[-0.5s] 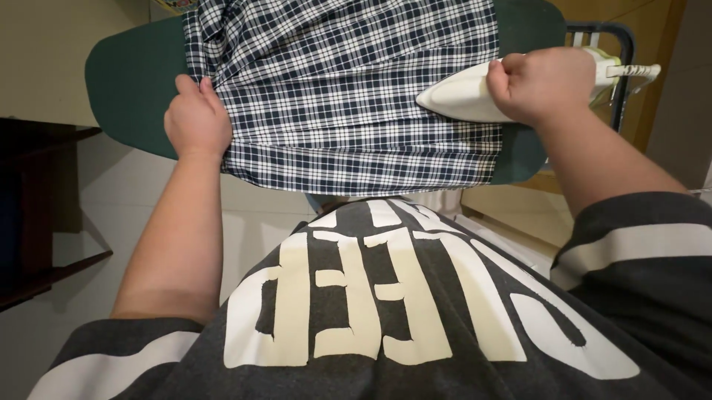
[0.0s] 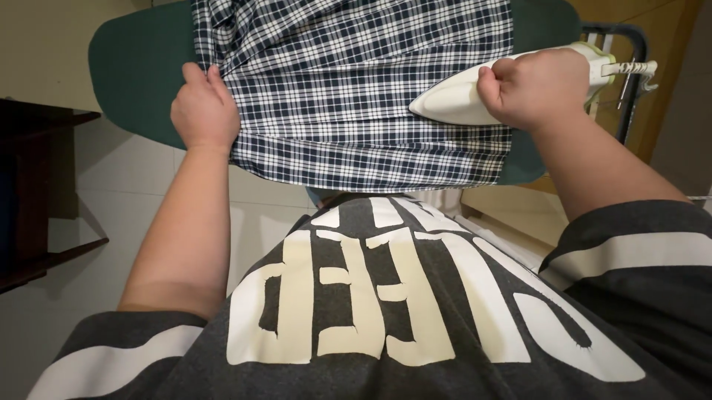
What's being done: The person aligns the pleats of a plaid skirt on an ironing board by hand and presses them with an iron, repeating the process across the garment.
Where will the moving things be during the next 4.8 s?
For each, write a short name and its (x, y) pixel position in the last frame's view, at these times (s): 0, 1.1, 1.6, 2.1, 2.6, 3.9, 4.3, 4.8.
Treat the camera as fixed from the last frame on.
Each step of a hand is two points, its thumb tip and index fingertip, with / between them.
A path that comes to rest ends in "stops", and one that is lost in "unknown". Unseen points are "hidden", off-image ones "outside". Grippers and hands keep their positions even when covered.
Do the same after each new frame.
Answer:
white electric iron: (507, 89) (467, 95) (464, 95) (512, 100) (457, 101) (411, 107) (418, 106) (371, 110)
right hand: (491, 67)/(500, 79) (445, 74)/(459, 85) (440, 79)/(454, 86) (500, 74)/(510, 83) (435, 74)/(448, 87) (384, 78)/(402, 89) (396, 76)/(410, 88) (338, 82)/(359, 94)

